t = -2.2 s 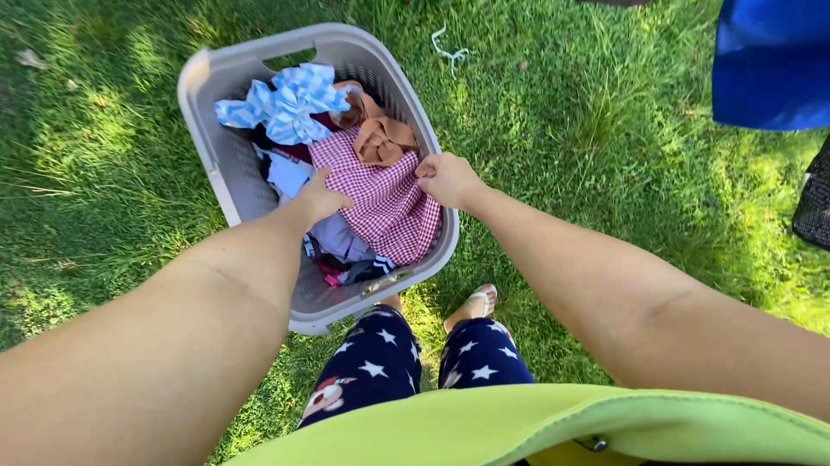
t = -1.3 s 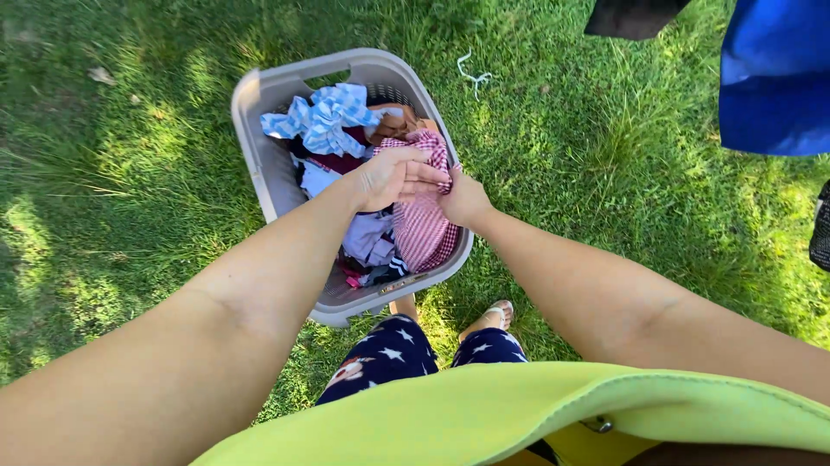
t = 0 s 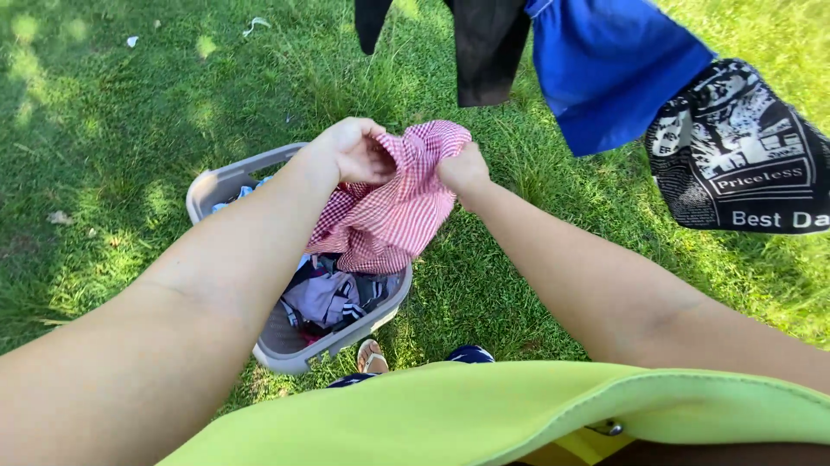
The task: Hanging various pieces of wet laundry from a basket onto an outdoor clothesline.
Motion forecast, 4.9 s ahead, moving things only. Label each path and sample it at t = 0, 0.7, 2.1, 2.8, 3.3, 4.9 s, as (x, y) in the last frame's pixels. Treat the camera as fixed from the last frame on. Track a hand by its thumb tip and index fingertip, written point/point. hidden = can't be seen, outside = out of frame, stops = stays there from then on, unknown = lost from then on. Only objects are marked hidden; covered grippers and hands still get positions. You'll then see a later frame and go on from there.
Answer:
red and white gingham garment: (396, 201) (494, 213) (578, 155) (621, 194) (624, 187) (608, 165)
left hand: (387, 134)/(393, 142) (543, 55)/(548, 68) (529, 149)/(521, 132) (703, 104)/(700, 80) (728, 118)/(738, 97) (706, 28)/outside
right hand: (447, 170)/(460, 150) (575, 146)/(568, 152) (740, 82)/(704, 61) (781, 212)/(752, 205) (734, 138)/(729, 128) (744, 86)/(739, 80)

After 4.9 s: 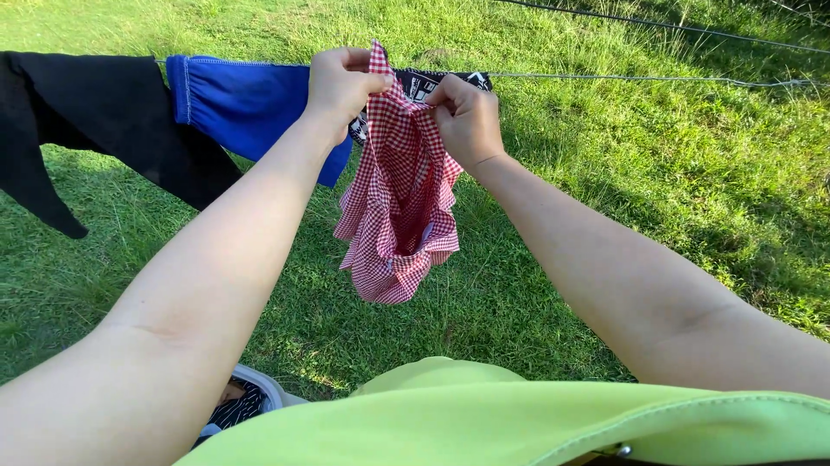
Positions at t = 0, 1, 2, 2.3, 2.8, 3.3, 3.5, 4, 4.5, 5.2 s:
red and white gingham garment: (399, 201) (393, 175) (393, 235) (402, 237) (403, 249) (394, 249) (389, 244) (412, 244) (418, 259) (432, 250)
left hand: (385, 80)/(376, 55) outside/(396, 0) (397, 123)/(386, 122) (401, 130)/(388, 135) (419, 143)/(409, 143) (417, 160)/(411, 153) (420, 147)/(413, 141) (420, 149)/(416, 126) (426, 193)/(426, 182) (446, 175)/(427, 181)
right hand: (436, 104)/(430, 103) outside (426, 144)/(431, 133) (435, 164)/(443, 156) (427, 168)/(439, 170) (410, 168)/(426, 172) (403, 164)/(427, 162) (438, 163)/(431, 160) (454, 171)/(447, 169) (463, 187)/(457, 184)

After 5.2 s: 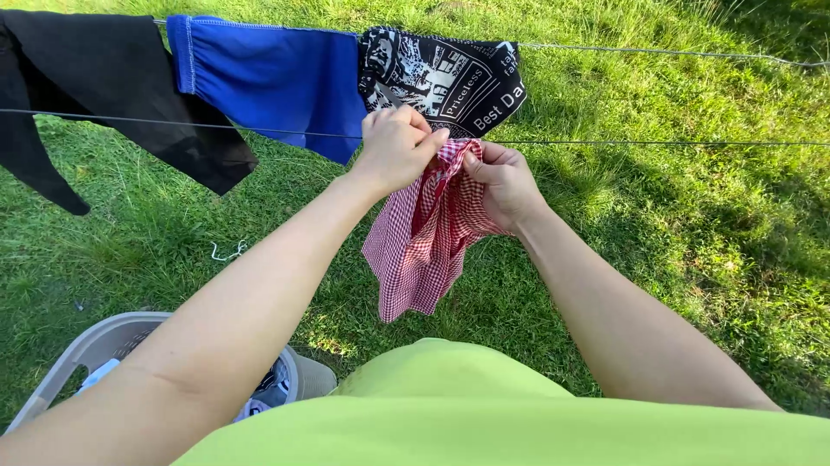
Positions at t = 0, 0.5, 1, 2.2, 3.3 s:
red and white gingham garment: (428, 223) (430, 229) (414, 199) (413, 200) (406, 209)
left hand: (445, 142)/(426, 148) (448, 131)/(442, 138) (458, 102)/(450, 100) (443, 104)/(446, 93) (443, 104)/(422, 113)
right hand: (463, 156)/(457, 152) (452, 161)/(448, 152) (459, 122)/(468, 122) (456, 121)/(462, 117) (447, 136)/(448, 137)

